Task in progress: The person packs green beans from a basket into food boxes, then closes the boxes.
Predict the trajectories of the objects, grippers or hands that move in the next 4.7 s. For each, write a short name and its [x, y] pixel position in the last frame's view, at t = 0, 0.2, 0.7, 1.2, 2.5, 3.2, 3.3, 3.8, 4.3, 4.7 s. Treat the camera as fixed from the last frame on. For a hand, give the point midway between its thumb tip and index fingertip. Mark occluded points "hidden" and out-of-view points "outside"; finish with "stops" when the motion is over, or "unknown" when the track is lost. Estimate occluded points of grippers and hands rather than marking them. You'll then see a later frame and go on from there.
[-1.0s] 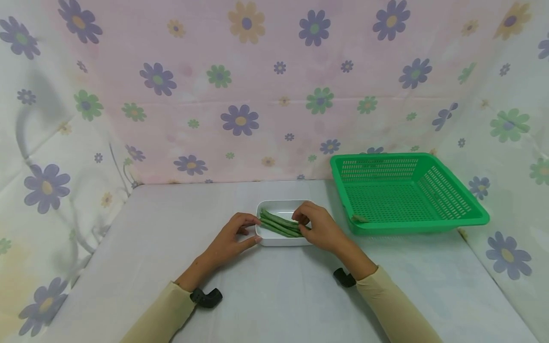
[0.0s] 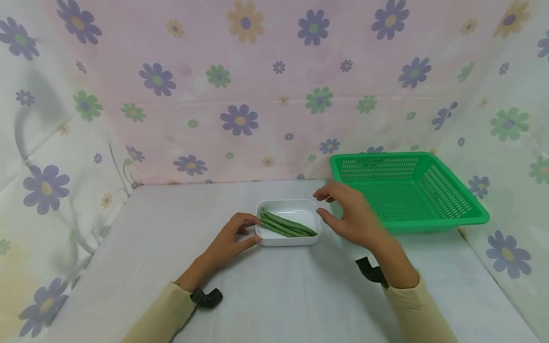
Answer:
green bean: [361, 219] [361, 219] [361, 219] [361, 219] [364, 219] [367, 210] [367, 206] [361, 193] [347, 190] [332, 194]
right hand: [311, 205] [319, 203] [345, 205] [361, 208] [357, 217] [355, 204] [355, 201] [351, 189] [340, 189] [327, 193]

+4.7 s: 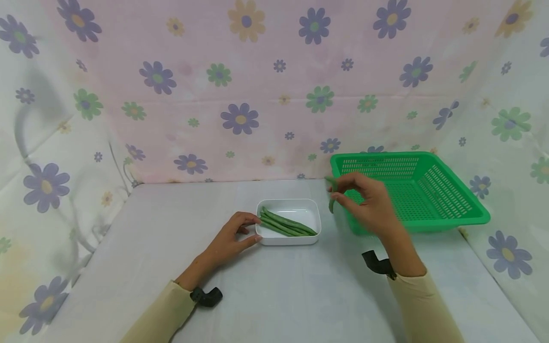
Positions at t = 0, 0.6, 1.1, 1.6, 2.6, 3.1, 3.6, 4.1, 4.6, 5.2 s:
green bean: [333, 193] [307, 201] [298, 209] [296, 212] [290, 219] stops
right hand: [327, 193] [301, 206] [291, 213] [290, 216] [293, 221] [291, 222] [296, 213] [321, 196] [344, 191] [354, 209]

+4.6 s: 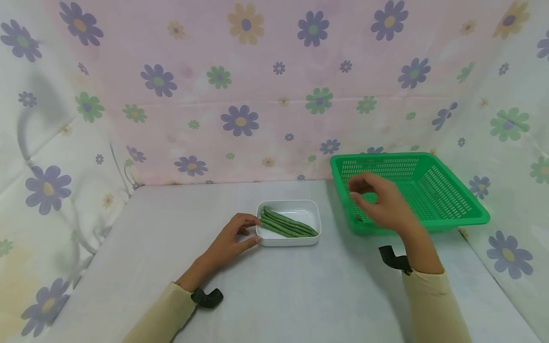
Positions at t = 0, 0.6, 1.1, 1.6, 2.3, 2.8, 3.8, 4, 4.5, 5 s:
green bean: [359, 218] [359, 218] [362, 219] [365, 220] [364, 219] [366, 219] [364, 209] [364, 208] [363, 202] [353, 193]
right hand: [344, 191] [353, 210] [355, 216] [358, 219] [358, 218] [361, 220] [355, 208] [355, 206] [354, 202] [346, 196]

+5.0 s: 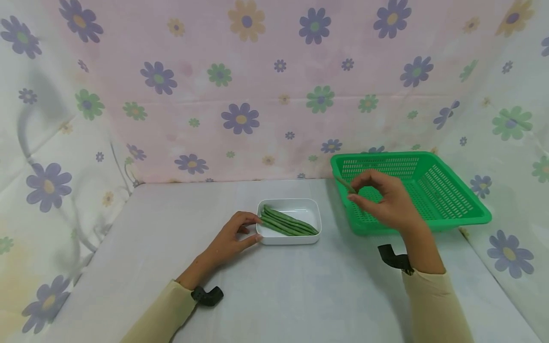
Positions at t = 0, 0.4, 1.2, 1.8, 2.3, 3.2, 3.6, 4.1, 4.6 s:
green bean: [353, 192] [341, 190] [319, 195] [303, 201] [297, 207] [289, 214] stops
right hand: [346, 195] [334, 192] [311, 195] [294, 203] [288, 208] [288, 217] [290, 220] stops

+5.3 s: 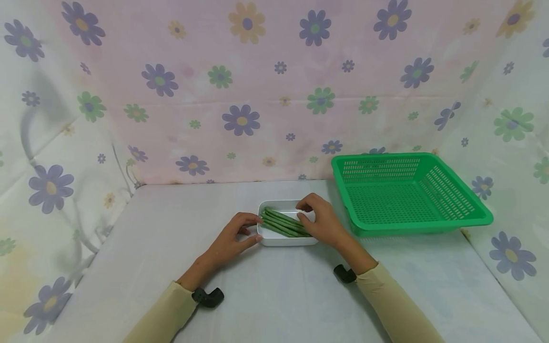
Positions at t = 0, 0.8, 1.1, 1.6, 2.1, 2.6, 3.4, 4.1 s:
left hand: [256, 229] [245, 195] [247, 186] [254, 183] [252, 185] [251, 185] [251, 186] [252, 193]
right hand: [293, 212] [307, 186] [315, 180] [311, 185] [309, 186] [313, 184] stops

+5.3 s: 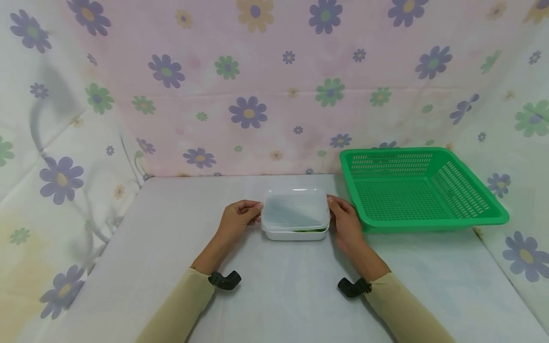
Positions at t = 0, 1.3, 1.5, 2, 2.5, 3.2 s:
left hand: [256, 205] [258, 209] [258, 210] [258, 209] [264, 203] [278, 205]
right hand: [323, 198] [323, 204] [323, 204] [324, 203] [315, 198] [299, 204]

